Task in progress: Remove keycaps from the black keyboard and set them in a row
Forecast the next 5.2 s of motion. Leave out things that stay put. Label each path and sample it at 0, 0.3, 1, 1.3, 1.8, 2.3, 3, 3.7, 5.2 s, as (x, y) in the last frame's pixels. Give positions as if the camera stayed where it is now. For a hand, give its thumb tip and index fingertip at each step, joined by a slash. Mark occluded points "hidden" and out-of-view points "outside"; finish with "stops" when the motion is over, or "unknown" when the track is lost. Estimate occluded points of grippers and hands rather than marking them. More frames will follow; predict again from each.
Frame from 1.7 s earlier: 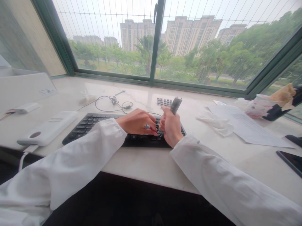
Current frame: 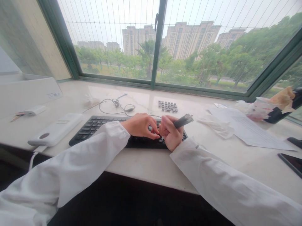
dark gray keycap puller tool: (181, 122) (183, 111) (168, 124) (171, 122) (173, 119) (172, 116) (180, 105) (178, 106) hidden
black keycap: hidden (162, 133) (159, 122) (161, 121) (162, 120) (166, 120) (162, 106) (161, 107) (167, 109)
left hand: (157, 137)/(158, 135) (162, 136)/(160, 133) (160, 123)/(158, 124) (162, 122)/(159, 125) (164, 123)/(163, 119) (163, 121)/(160, 119) (160, 108)/(159, 107) (160, 108)/(158, 107) (160, 142)/(159, 136)
right hand: (162, 117)/(168, 132) (167, 109)/(176, 121) (172, 125)/(161, 121) (169, 123)/(162, 121) (168, 122)/(165, 118) (167, 118)/(164, 114) (181, 107)/(181, 108) (181, 108)/(179, 109) unknown

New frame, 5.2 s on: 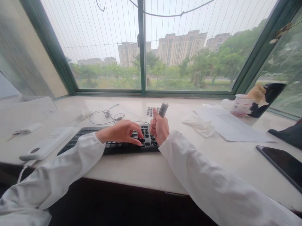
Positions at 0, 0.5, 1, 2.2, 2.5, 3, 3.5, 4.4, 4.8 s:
dark gray keycap puller tool: hidden hidden (160, 119) (147, 126) (152, 123) (151, 128) (148, 130) (145, 128) (145, 127)
black keycap: hidden hidden hidden hidden hidden hidden (140, 135) (138, 124) (140, 123)

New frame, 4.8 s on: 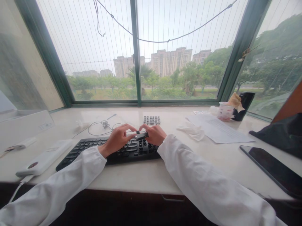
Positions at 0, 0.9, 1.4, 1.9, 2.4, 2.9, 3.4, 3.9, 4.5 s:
dark gray keycap puller tool: (143, 136) (148, 124) (158, 119) (157, 119) (157, 120) (157, 120) (156, 119) (155, 123) (149, 129)
black keycap: (138, 132) (137, 127) (144, 124) (144, 123) (145, 123) (145, 123) (147, 124) hidden hidden
left hand: (137, 134)/(135, 133) (136, 128)/(134, 127) (144, 125)/(143, 124) (144, 124)/(143, 123) (144, 124)/(144, 124) (144, 124)/(144, 123) (143, 127)/(141, 127) (133, 156)/(137, 151) (134, 156)/(137, 152)
right hand: (145, 136)/(140, 130) (153, 125)/(151, 122) (162, 120)/(161, 118) (161, 121)/(160, 118) (161, 120)/(160, 118) (161, 121)/(160, 119) (157, 120)/(157, 120) (146, 120)/(150, 132) (139, 126)/(143, 138)

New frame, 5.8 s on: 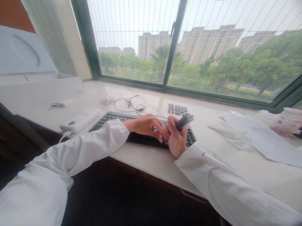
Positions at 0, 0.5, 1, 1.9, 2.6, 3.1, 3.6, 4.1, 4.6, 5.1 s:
dark gray keycap puller tool: (183, 122) (188, 127) (172, 127) (166, 125) (185, 118) (185, 118) (185, 118) (186, 118) (190, 110) (191, 101)
black keycap: hidden (166, 133) (161, 119) (162, 121) (165, 108) (168, 108) (169, 109) (168, 111) hidden hidden
left hand: (161, 142)/(164, 140) (164, 135)/(164, 133) (161, 121)/(162, 122) (162, 122)/(161, 119) (166, 110)/(164, 109) (168, 111)/(167, 108) (168, 112)/(168, 107) (168, 109)/(167, 105) (165, 121)/(162, 119) (161, 122)/(160, 122)
right hand: (169, 117)/(171, 132) (169, 119)/(174, 130) (173, 126)/(164, 122) (170, 125)/(163, 119) (192, 122)/(190, 120) (192, 123)/(191, 121) (191, 123)/(190, 121) (191, 123)/(190, 121) (186, 108)/(186, 116) (184, 94)/(183, 109)

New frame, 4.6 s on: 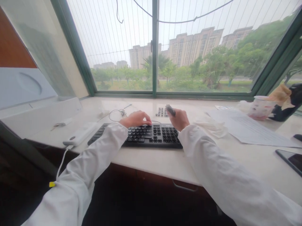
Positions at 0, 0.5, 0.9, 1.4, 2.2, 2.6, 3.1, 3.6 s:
dark gray keycap puller tool: (171, 111) (168, 105) (160, 107) (160, 108) (153, 108) (152, 109) (156, 114) (155, 119)
right hand: (167, 110)/(170, 117) (161, 100)/(164, 112) (153, 102)/(156, 113) (155, 103)/(158, 114) (146, 106)/(150, 116) (144, 105)/(148, 116) (151, 116)/(151, 114) (151, 122)/(152, 121)

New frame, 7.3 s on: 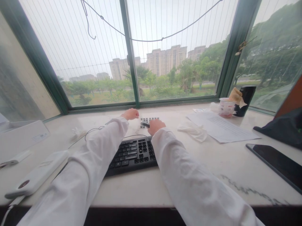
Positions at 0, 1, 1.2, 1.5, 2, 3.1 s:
dark gray keycap puller tool: hidden (146, 120) (143, 123) (144, 123) (141, 122) (137, 121)
left hand: (138, 118)/(138, 117) (133, 140)/(134, 138) (133, 139)/(134, 137) (133, 139)/(133, 137) (130, 143)/(130, 142) (129, 143)/(129, 143)

